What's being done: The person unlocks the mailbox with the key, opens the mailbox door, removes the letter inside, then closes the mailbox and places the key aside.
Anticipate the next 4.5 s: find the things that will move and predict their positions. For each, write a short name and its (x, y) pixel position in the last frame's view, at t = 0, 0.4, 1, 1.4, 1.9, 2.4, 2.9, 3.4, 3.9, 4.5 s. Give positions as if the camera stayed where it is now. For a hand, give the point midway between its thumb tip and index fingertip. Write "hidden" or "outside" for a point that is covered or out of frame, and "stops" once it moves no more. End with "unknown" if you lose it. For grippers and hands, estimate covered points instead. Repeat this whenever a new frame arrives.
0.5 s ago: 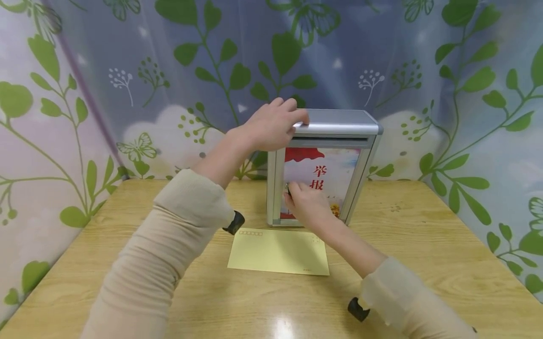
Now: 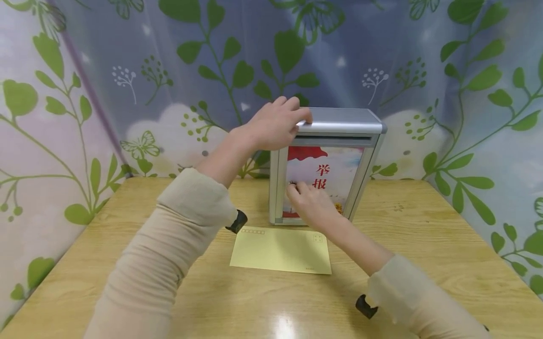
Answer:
small key with black head: (294, 186) (291, 192) (294, 187) (294, 186) (292, 192) (293, 190) (294, 194) (298, 198) (324, 221) (339, 250)
right hand: (291, 191) (289, 194) (291, 192) (290, 193) (288, 192) (288, 192) (289, 196) (293, 201) (318, 221) (335, 250)

